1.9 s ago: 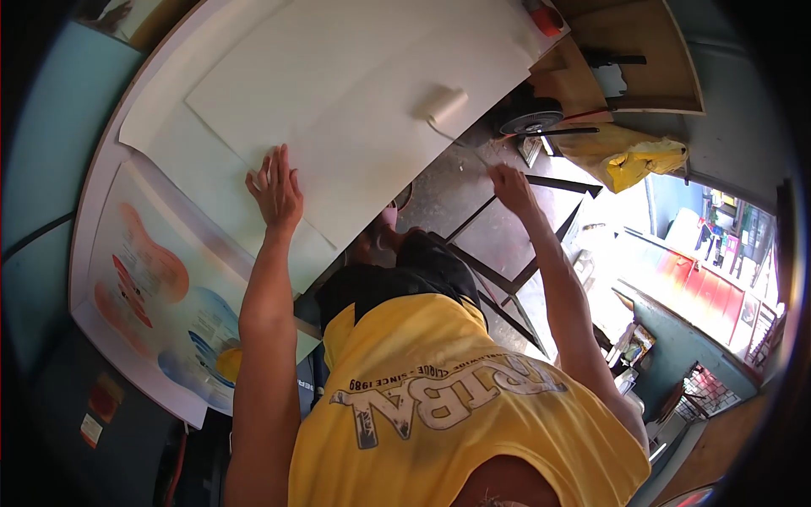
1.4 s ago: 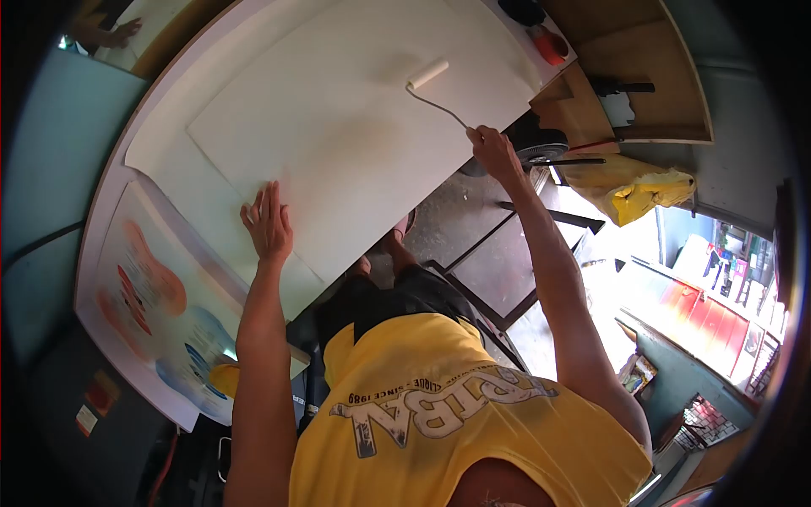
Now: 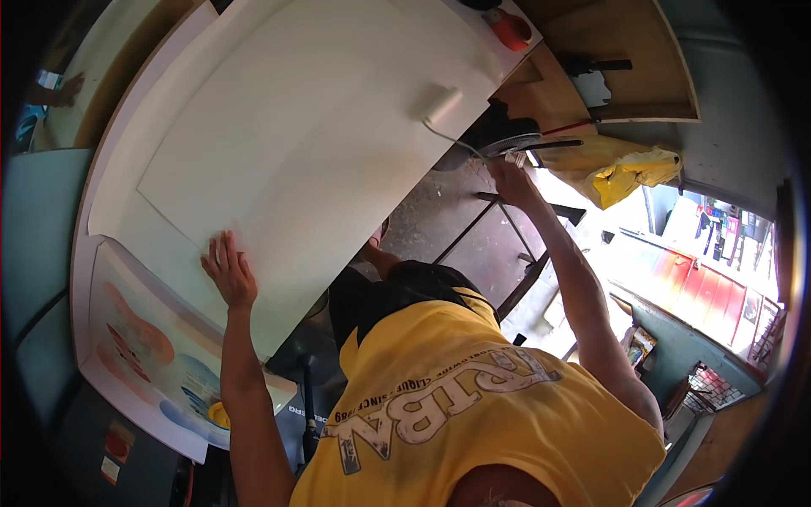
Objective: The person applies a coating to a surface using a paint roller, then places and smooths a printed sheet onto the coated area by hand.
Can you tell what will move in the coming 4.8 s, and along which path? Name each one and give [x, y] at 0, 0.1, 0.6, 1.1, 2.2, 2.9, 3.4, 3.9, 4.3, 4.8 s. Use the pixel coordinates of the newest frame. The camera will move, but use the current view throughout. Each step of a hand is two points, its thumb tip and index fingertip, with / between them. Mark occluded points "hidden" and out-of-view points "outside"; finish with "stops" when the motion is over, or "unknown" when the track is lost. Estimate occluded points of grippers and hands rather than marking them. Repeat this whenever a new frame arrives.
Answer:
small white paint roller: [444, 105] [460, 124] [413, 40] [459, 84] [472, 152] [390, 126] [342, 170] [297, 207] [365, 256] [247, 220]
left hand: [240, 255]/[228, 232] [239, 255]/[228, 232] [239, 254]/[228, 231] [240, 254]/[228, 233] [240, 255]/[229, 233] [240, 255]/[229, 235] [232, 257]/[218, 236] [217, 266]/[203, 250] stops
right hand: [491, 166]/[493, 169] [509, 186]/[509, 190] [467, 89]/[471, 93] [505, 149]/[505, 150] [517, 206]/[517, 207] [441, 194]/[440, 191] [412, 246]/[406, 241] [350, 272]/[357, 263] [417, 325]/[423, 323] [296, 275]/[313, 270]

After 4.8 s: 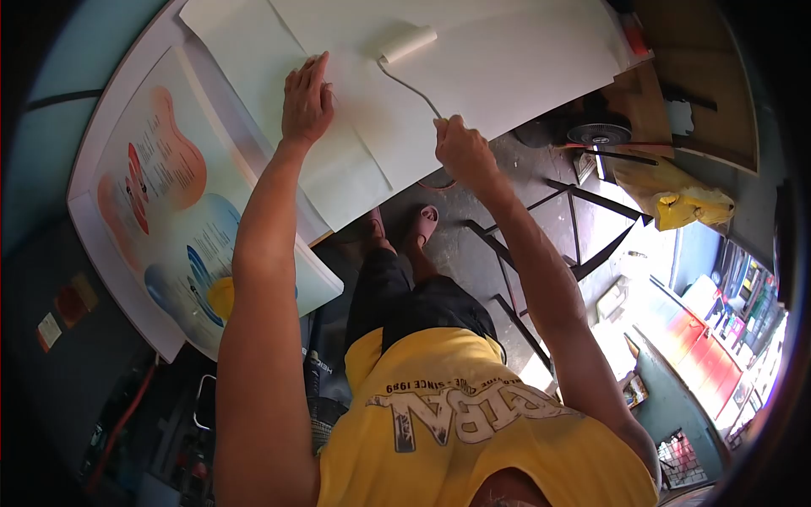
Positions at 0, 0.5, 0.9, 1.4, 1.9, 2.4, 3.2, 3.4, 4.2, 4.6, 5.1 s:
small white paint roller: [409, 46] [482, 166] [360, 63] [399, 126] [374, 91] [343, 74] [432, 166] [367, 89] [441, 190] [367, 97] [440, 198]
left hand: [326, 85]/[325, 54] [323, 83]/[325, 51] [309, 89]/[311, 51] [308, 92]/[310, 52] [311, 93]/[309, 53] [314, 93]/[308, 51] [314, 98]/[314, 58] stops
right hand: [438, 123]/[451, 131] [505, 256]/[507, 257] [397, 151]/[414, 159] [419, 228]/[431, 225] [410, 202]/[422, 198] [377, 158]/[396, 163] [459, 273]/[468, 275] [403, 193]/[418, 192] [463, 288]/[471, 288] [407, 191]/[423, 189] [462, 290]/[474, 295]

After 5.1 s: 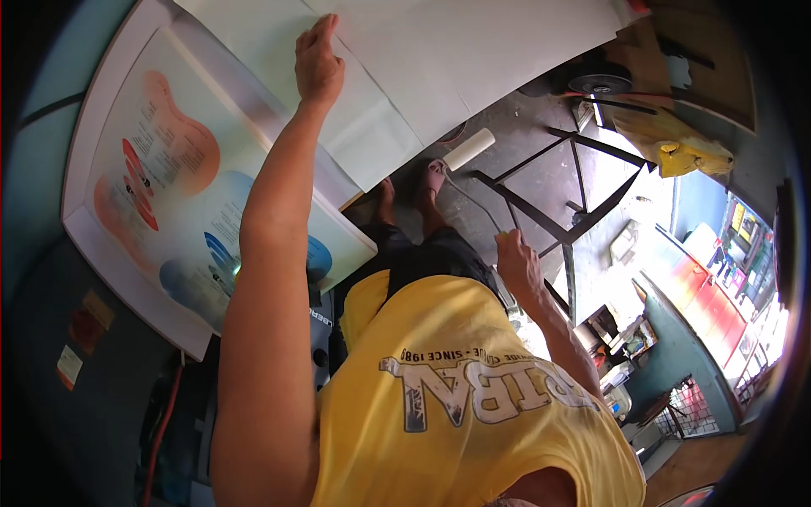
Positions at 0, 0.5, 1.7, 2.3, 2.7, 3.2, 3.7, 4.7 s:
small white paint roller: [469, 150] [412, 76] [491, 111] [582, 32] outside outside outside outside
left hand: [327, 54]/[333, 15] [325, 54]/[334, 15] [329, 43]/[331, 13] [332, 39]/[338, 8] [335, 39]/[341, 6] [336, 39]/[339, 7] [333, 41]/[340, 5] [324, 44]/[336, 4]
right hand: [499, 238]/[510, 242] [453, 171]/[467, 170] [529, 196]/[535, 202] [655, 79]/[660, 84] outside outside outside outside

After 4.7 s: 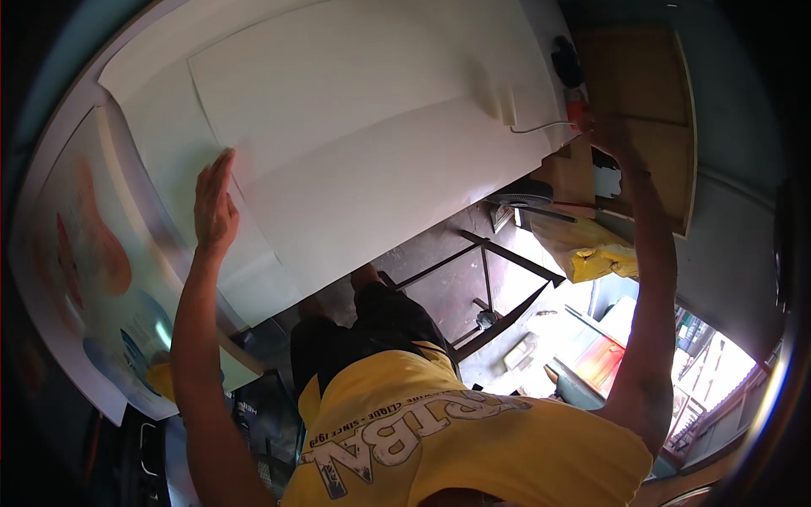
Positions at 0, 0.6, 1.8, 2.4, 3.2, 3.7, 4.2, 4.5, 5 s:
small white paint roller: [504, 105] [524, 100] [288, 198] [254, 222] [505, 115] [532, 111] [542, 120] [513, 134] [357, 229]
right hand: [577, 121]/[585, 123] [589, 110]/[592, 108] [384, 180]/[413, 175] [346, 212]/[376, 206] [570, 134]/[580, 136] [587, 134]/[595, 135] [590, 148]/[597, 146] [574, 154]/[585, 155] [442, 234]/[465, 227]

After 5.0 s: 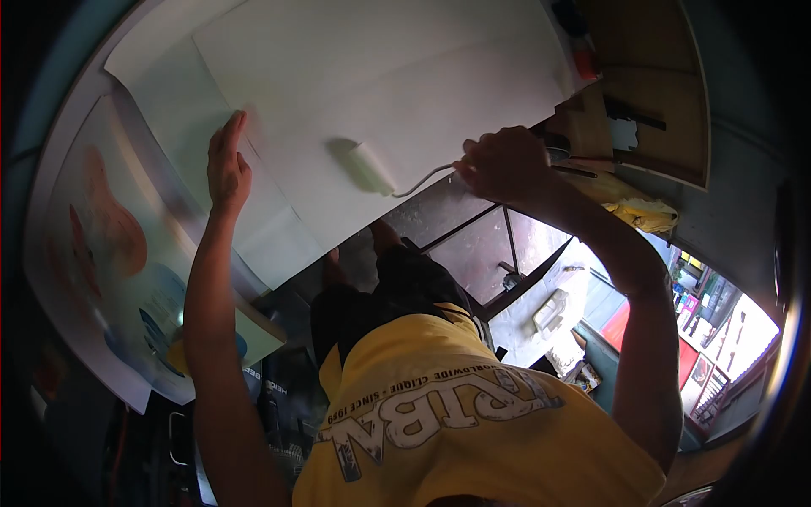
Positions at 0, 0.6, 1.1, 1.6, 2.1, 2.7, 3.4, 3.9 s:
small white paint roller: [374, 169] [468, 123] [445, 128] [556, 95] [508, 122] [499, 130] [543, 112] [552, 104]
left hand: [231, 155]/[242, 113] [230, 157]/[241, 113] [231, 155]/[244, 111] [234, 155]/[244, 109] [235, 153]/[245, 108] [236, 153]/[246, 109] [474, 237]/[461, 203] [500, 147]/[492, 138]
right hand: [461, 165]/[483, 159] [539, 135]/[556, 137] [528, 137]/[542, 137] [607, 120]/[615, 122] [576, 144]/[584, 145] [566, 160]/[573, 165] [588, 180]/[592, 184] [599, 163]/[602, 166]

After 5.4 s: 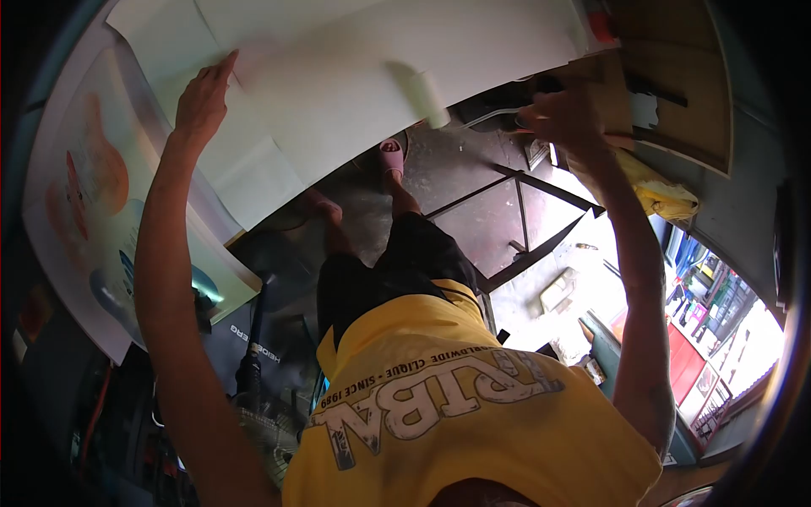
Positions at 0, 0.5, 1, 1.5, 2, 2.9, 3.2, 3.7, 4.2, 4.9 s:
small white paint roller: [430, 99] [412, 99] [356, 125] [350, 124] [395, 100] [300, 106] [309, 124] [250, 75] [328, 167] [256, 81]
right hand: [524, 114]/[538, 116] [511, 106]/[526, 99] [454, 121]/[481, 117] [445, 119]/[477, 113] [491, 126]/[516, 129] [339, 200]/[350, 198] [334, 225]/[343, 221] [289, 171]/[303, 171] [361, 274]/[372, 275] [282, 183]/[296, 186]

